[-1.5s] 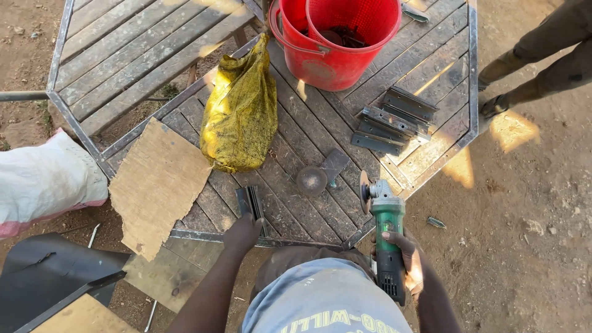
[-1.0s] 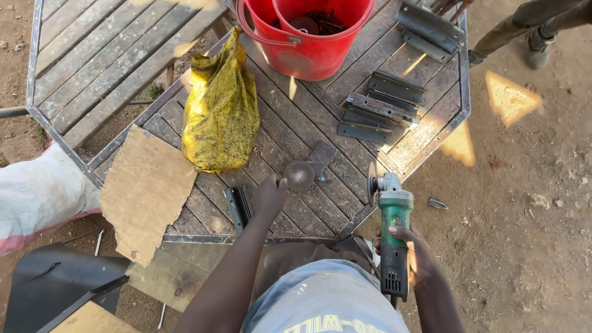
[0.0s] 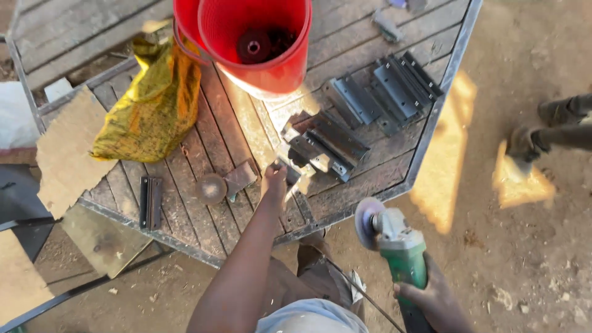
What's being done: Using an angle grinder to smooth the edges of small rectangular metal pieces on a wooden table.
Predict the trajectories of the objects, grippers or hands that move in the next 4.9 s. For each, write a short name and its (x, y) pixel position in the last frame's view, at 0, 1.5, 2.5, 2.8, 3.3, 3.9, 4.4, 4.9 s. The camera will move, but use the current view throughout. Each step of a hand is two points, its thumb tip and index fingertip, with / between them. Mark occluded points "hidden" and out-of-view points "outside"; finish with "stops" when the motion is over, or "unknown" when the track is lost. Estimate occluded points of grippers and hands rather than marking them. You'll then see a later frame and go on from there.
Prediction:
green angle grinder: (403, 259) (253, 268) (238, 283) (240, 287) (241, 292) (223, 287) (219, 287) (228, 270)
dark metal angle bracket with holes: (288, 172) (185, 219) (178, 225) (186, 224) (172, 220) (173, 203) (171, 196) (167, 200)
left hand: (284, 168)/(275, 165) (152, 201)/(182, 204) (144, 207)/(183, 205) (149, 208)/(182, 218) (145, 205)/(155, 203) (146, 191)/(167, 196) (141, 182)/(159, 184) (145, 185)/(156, 194)
right hand: (393, 285)/(401, 255) (240, 305)/(265, 273) (225, 319)/(248, 291) (225, 323)/(251, 289) (225, 323)/(251, 296) (210, 325)/(231, 274) (209, 325)/(229, 271) (214, 303)/(240, 268)

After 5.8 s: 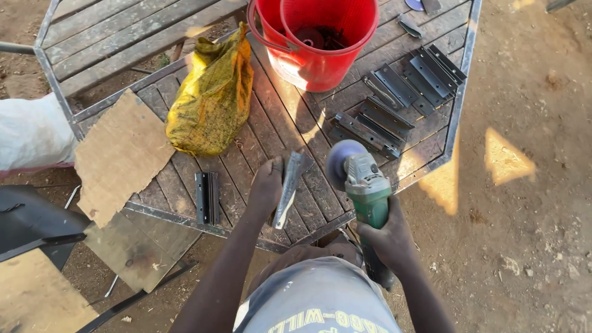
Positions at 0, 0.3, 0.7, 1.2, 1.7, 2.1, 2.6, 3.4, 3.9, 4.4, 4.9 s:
green angle grinder: (369, 203) (363, 201) (362, 201) (374, 204) (373, 206) (373, 208) (384, 207) (402, 206) (396, 212) (388, 209) (393, 214)
dark metal angle bracket with holes: (290, 189) (298, 198) (301, 201) (293, 196) (301, 196) (303, 195) (308, 192) (310, 155) (340, 155) (329, 157) (322, 168)
left hand: (278, 157)/(284, 176) (296, 166)/(304, 180) (296, 163)/(304, 171) (297, 195)/(300, 184) (305, 196)/(302, 178) (307, 193)/(308, 176) (308, 190)/(312, 176) (305, 146)/(303, 150) (333, 155)/(333, 155) (325, 157)/(322, 154) (315, 174)/(325, 168)
right hand: (355, 226)/(372, 202) (346, 224)/(368, 197) (350, 228)/(368, 199) (365, 227)/(377, 204) (367, 232)/(379, 205) (370, 234)/(381, 206) (377, 231)/(388, 202) (406, 214)/(386, 208) (406, 217)/(382, 222) (393, 215)/(373, 214) (394, 223)/(380, 223)

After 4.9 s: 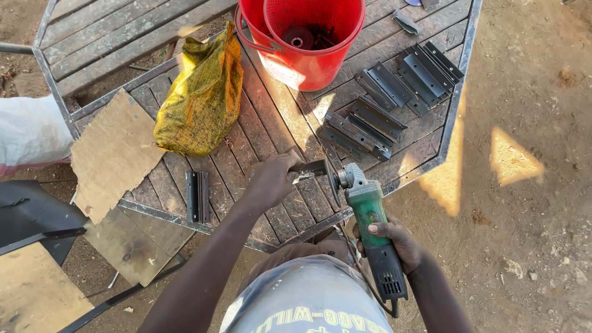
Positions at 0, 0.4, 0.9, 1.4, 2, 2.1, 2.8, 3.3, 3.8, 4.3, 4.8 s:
green angle grinder: (372, 220) (370, 220) (367, 220) (368, 214) (374, 210) (375, 211) (369, 208) (353, 209) (357, 204) (369, 197) (365, 201)
dark metal angle bracket with holes: (300, 173) (294, 177) (290, 179) (286, 172) (270, 182) (261, 186) (280, 194) (282, 187) (280, 191) (282, 195) (283, 199)
left hand: (292, 179)/(303, 173) (294, 180)/(301, 169) (277, 181)/(297, 172) (282, 174)/(293, 168) (269, 169)/(280, 166) (258, 166)/(278, 171) (278, 176)/(273, 197) (276, 169)/(276, 186) (273, 171)/(274, 184) (274, 196)/(280, 201) (274, 190)/(284, 187)
right hand: (371, 230)/(360, 228) (369, 230)/(363, 220) (361, 233)/(359, 208) (359, 229)/(365, 201) (362, 221)/(370, 201) (363, 221)/(372, 201) (356, 221)/(366, 202) (345, 227)/(357, 202) (347, 223)/(360, 198) (359, 220)/(375, 195) (357, 225)/(372, 190)

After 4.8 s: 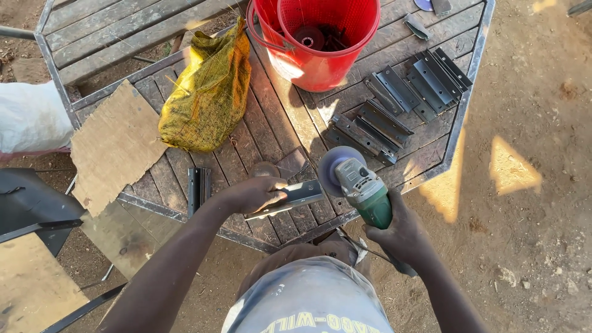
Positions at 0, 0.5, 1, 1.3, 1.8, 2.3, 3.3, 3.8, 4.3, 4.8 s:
green angle grinder: (372, 205) (371, 203) (364, 213) (358, 219) (354, 221) (358, 211) (378, 214) (376, 209) (396, 205) (430, 242)
dark metal angle bracket with holes: (288, 199) (271, 177) (253, 151) (266, 147) (278, 149) (277, 159) (168, 211) (195, 190) (198, 194) (198, 194)
left hand: (279, 189)/(288, 187) (271, 182)/(272, 173) (247, 144)/(244, 137) (259, 130)/(252, 145) (264, 133)/(266, 143) (264, 150)/(264, 152) (160, 204)/(165, 210) (203, 180)/(182, 187) (253, 162)/(253, 165) (367, 139)/(366, 138)
right hand: (363, 230)/(378, 194) (359, 227)/(376, 199) (355, 236)/(364, 208) (348, 244)/(356, 205) (347, 247)/(353, 205) (350, 238)/(369, 208) (364, 229)/(383, 217) (364, 227)/(382, 212) (382, 215)/(396, 206) (416, 245)/(429, 240)

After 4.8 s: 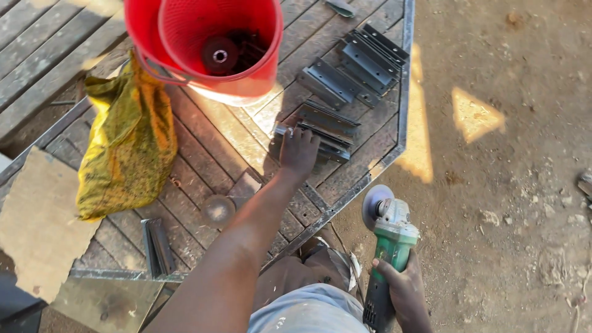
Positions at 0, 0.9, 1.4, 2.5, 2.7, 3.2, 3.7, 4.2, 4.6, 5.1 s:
green angle grinder: (391, 252) (308, 239) (316, 257) (314, 280) (320, 274) (307, 279) (312, 282) (319, 278) (316, 289) (309, 292)
dark metal angle bracket with holes: (313, 142) (255, 240) (261, 240) (238, 259) (228, 263) (234, 257) (227, 257) (232, 247) (238, 246) (239, 255)
left hand: (312, 147)/(311, 145) (239, 219)/(244, 225) (247, 216)/(248, 222) (230, 237)/(239, 236) (218, 249)/(228, 240) (230, 264)/(237, 242) (215, 268)/(227, 248) (219, 259)/(226, 239) (221, 253)/(231, 238) (226, 261)/(233, 244)
right hand: (377, 261)/(391, 247) (298, 268)/(317, 232) (307, 286)/(321, 250) (306, 309)/(314, 263) (308, 304)/(318, 265) (300, 312)/(314, 274) (302, 309)/(317, 272) (307, 303)/(315, 265) (309, 313)/(310, 272) (305, 325)/(305, 272)

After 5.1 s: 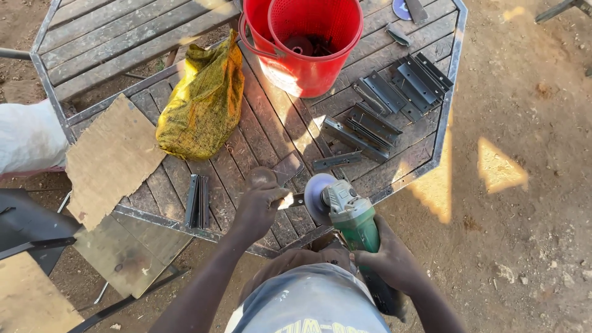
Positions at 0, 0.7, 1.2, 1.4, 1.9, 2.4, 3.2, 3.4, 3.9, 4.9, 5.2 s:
green angle grinder: (358, 231) (377, 224) (375, 225) (375, 224) (374, 220) (369, 218) (362, 221) (366, 217) (371, 221) (380, 229) (376, 231)
dark metal angle bracket with holes: (291, 201) (276, 172) (324, 160) (326, 161) (319, 172) (310, 189) (279, 153) (280, 158) (280, 164) (283, 169) (287, 167)
left hand: (281, 201)/(289, 188) (274, 172)/(277, 171) (320, 154)/(315, 156) (322, 153)/(316, 156) (313, 168)/(311, 169) (303, 166)/(306, 172) (276, 131)/(271, 135) (276, 136)/(274, 145) (272, 143)/(276, 150) (272, 150)/(270, 156) (279, 148)/(276, 155)
right hand: (353, 255)/(355, 218) (373, 238)/(367, 220) (382, 230)/(359, 234) (383, 228)/(358, 225) (373, 230)/(362, 221) (362, 234)/(364, 205) (355, 247)/(367, 220) (356, 240)/(369, 217) (359, 247)/(370, 219) (369, 253)/(379, 226) (367, 256)/(382, 231)

